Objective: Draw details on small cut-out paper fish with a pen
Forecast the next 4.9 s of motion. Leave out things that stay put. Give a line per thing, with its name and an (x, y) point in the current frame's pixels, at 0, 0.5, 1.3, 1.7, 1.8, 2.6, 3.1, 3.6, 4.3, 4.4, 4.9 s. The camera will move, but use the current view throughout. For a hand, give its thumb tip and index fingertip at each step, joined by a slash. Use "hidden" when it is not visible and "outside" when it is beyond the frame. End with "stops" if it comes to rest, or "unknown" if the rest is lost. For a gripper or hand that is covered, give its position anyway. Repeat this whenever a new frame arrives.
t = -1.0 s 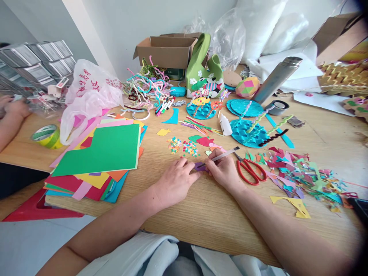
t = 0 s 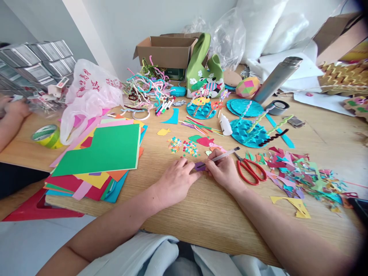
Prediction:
clear pen with black ends: (219, 156) (218, 156) (218, 157) (218, 157) (218, 157) (225, 157) (228, 157) (221, 159) stops
left hand: (188, 177)/(201, 175) (189, 177)/(201, 175) (188, 177)/(202, 174) (190, 177)/(202, 174) (190, 177)/(202, 174) (189, 177)/(203, 173) (193, 181)/(201, 173) stops
right hand: (204, 162)/(209, 164) (204, 161)/(209, 164) (203, 163)/(208, 164) (203, 162)/(208, 164) (203, 162)/(208, 164) (209, 154)/(215, 159) (208, 153)/(213, 157) (202, 157)/(210, 162) stops

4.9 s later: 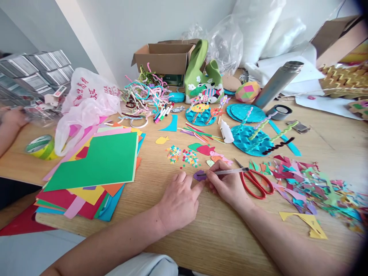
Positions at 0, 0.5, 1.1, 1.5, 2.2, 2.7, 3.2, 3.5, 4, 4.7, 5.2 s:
left hand: (196, 197)/(204, 184) (195, 196)/(204, 184) (191, 191)/(195, 186) (189, 191)/(195, 188) stops

